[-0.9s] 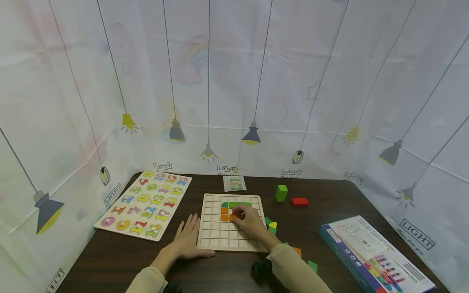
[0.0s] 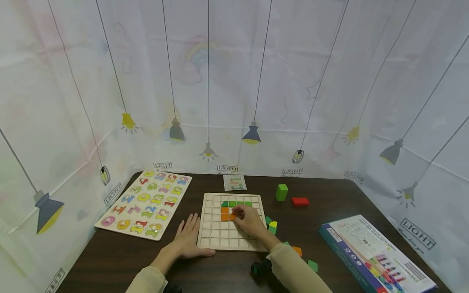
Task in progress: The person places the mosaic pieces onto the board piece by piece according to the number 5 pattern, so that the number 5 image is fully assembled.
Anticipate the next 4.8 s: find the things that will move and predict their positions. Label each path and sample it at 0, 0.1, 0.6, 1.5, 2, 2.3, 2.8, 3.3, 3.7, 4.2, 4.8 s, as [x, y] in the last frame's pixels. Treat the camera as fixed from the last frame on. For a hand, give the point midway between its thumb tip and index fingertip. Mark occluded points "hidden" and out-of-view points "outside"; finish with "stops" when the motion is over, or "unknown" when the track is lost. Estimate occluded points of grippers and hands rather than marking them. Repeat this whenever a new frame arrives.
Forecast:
orange square tile: [298, 251] [298, 251] [298, 251] [298, 251] [297, 250] [296, 251] [295, 246] [280, 229] [262, 222] [246, 217] [241, 218]
right hand: [241, 213] [241, 212] [254, 212] [292, 232] [300, 243] [302, 246] [302, 242] [287, 226] [270, 218] [254, 213] [250, 213]

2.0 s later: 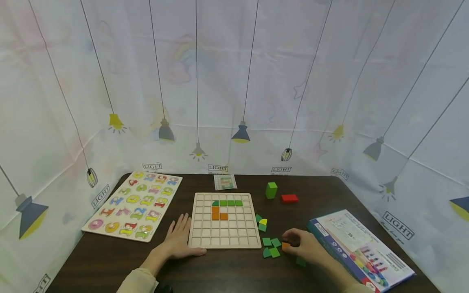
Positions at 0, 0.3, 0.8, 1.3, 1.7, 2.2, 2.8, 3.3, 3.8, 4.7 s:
orange square tile: [286, 246] [286, 246] [284, 242] [270, 226] [252, 220] [237, 216] [232, 216] stops
right hand: [289, 239] [291, 242] [291, 238] [277, 223] [260, 215] [245, 211] [240, 211] [240, 212] [247, 209] [274, 212]

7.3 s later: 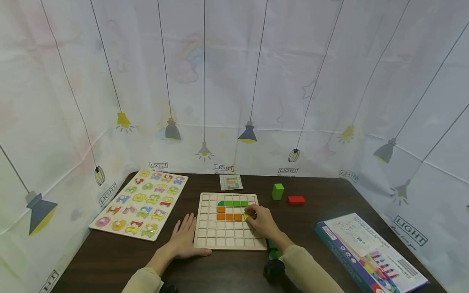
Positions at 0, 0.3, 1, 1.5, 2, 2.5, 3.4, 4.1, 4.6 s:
green square tile: [269, 232] [269, 232] [269, 232] [269, 232] [269, 232] [269, 231] [253, 224] [247, 224] [247, 223]
right hand: [253, 212] [252, 213] [259, 207] [277, 213] [278, 226] [276, 226] [260, 220] [255, 220] [260, 217]

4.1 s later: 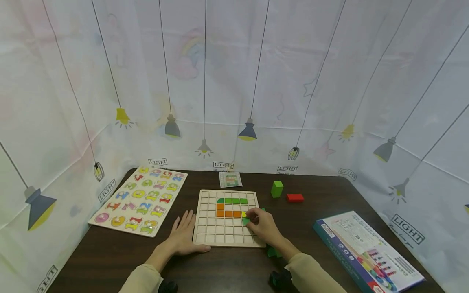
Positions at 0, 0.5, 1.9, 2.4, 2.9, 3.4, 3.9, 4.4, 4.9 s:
green square tile: [281, 242] [281, 242] [281, 242] [279, 239] [280, 231] [275, 229] [273, 227] [271, 226] [257, 223]
right hand: [254, 217] [259, 215] [289, 233] [287, 235] [288, 228] [284, 225] unknown

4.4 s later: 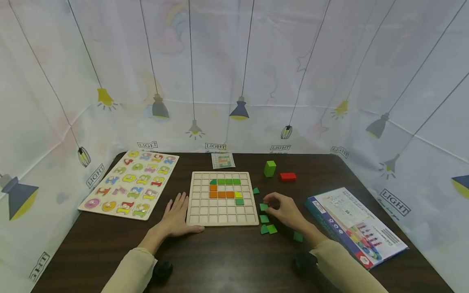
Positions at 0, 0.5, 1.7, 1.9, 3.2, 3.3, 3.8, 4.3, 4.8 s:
green square tile: [264, 207] [250, 205] [240, 208] stops
right hand: [272, 203] [258, 201] [249, 204] [249, 204] [265, 191] [265, 191] [265, 193] stops

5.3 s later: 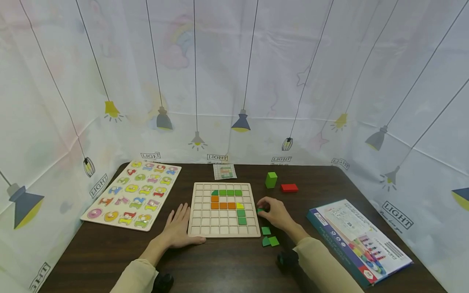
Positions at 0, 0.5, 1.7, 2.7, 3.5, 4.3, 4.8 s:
dark green quarter-circle tile: [260, 210] [255, 214] [242, 228] stops
green square tile: [266, 230] [266, 230] [266, 230] [266, 230] [266, 229] [262, 224] [247, 224]
right hand: [265, 207] [260, 210] [248, 224] [267, 216] [271, 222] [268, 219] [255, 218]

